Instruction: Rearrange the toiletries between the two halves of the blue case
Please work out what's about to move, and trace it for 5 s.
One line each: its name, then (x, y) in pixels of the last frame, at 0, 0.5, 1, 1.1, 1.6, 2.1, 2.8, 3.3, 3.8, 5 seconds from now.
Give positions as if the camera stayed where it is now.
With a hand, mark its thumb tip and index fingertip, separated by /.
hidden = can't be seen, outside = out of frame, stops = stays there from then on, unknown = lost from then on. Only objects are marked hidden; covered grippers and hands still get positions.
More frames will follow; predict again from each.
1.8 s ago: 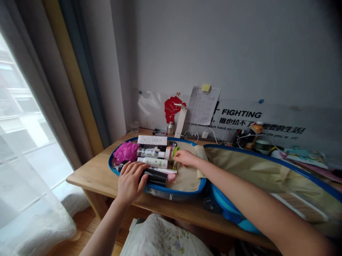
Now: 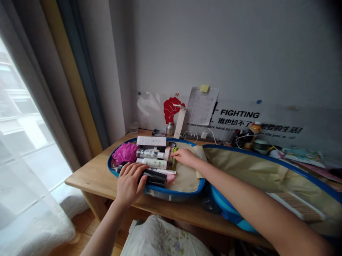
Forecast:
pack of cotton swabs: (297, 206) (297, 206) (288, 201) (287, 200) (185, 149) (170, 153) (173, 159) stops
flat white and blue box: hidden (281, 207) (281, 207) (281, 207) (281, 207) (281, 207) (281, 207) (280, 202) (272, 189) (169, 152)
right hand: (174, 156)/(169, 157) (235, 157)/(239, 158) unknown

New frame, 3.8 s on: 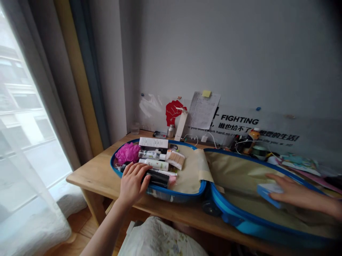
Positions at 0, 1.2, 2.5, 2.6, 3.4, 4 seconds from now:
blue hard-shell case: (210, 184) (210, 184) (206, 182) (202, 181) (170, 176) (163, 173)
flat white and blue box: (271, 193) (172, 153) stops
left hand: (148, 173)/(152, 167) (148, 173)/(152, 166) (176, 196)/(176, 190) (172, 195)/(172, 190) (132, 181)/(137, 180) (125, 175)/(128, 174)
right hand: (265, 186)/(257, 173) (174, 160)/(170, 153) (240, 214)/(231, 207) (236, 213)/(228, 206) (189, 200)/(182, 200) (194, 201)/(185, 194)

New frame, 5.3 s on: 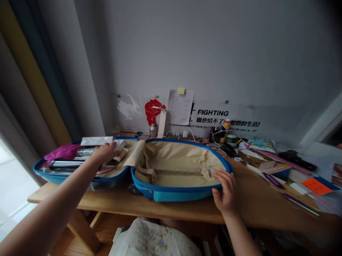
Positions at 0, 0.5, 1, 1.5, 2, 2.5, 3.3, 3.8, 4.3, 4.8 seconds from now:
flat white and blue box: (118, 145) (136, 136) (195, 172) (191, 177) (195, 176) (199, 176) stops
long white carton: (97, 141) (97, 141) (97, 141) (97, 141) (97, 141) (97, 141) (99, 136) (101, 133) (171, 150) (175, 166)
left hand: (120, 149)/(115, 144) (134, 143)/(134, 131) (189, 181)/(196, 165) (186, 186)/(189, 172) (191, 176)/(186, 178) (190, 173)/(191, 171) unknown

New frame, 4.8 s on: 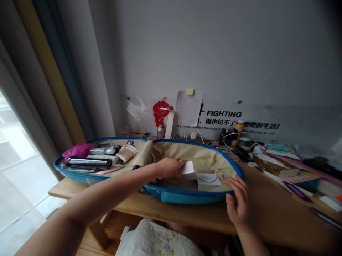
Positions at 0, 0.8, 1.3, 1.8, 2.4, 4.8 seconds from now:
long white carton: (183, 169) (183, 178) (178, 175) stops
long glossy black case: (89, 164) (89, 164) (89, 164) (89, 165) (134, 151) (183, 184)
left hand: (181, 177)/(186, 163) (183, 183)/(183, 172) (163, 156)/(168, 151) (82, 169)/(94, 158) (127, 157)/(134, 143) unknown

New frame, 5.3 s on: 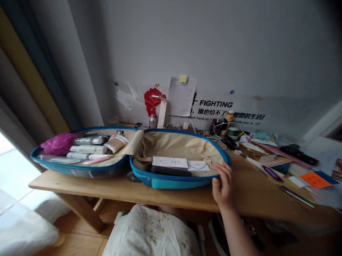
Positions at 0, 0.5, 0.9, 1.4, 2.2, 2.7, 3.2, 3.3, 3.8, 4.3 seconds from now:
pack of cotton swabs: (116, 143) (116, 143) (118, 141) (122, 133) (203, 167) (204, 169) (200, 168) stops

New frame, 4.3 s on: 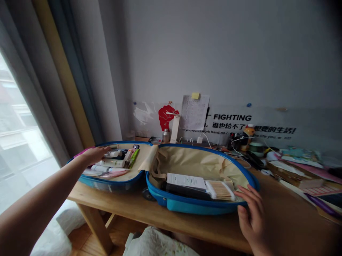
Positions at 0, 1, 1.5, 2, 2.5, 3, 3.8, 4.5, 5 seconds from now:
clear spray bottle: (110, 153) (180, 168) (176, 171) stops
white bottle with green label: (111, 163) (111, 163) (111, 163) (111, 163) (111, 163) hidden hidden (175, 166) (177, 166)
left hand: (109, 154)/(111, 151) (176, 173)/(176, 168) (169, 173)/(173, 173) (172, 156)/(172, 152) (121, 161)/(120, 157) unknown

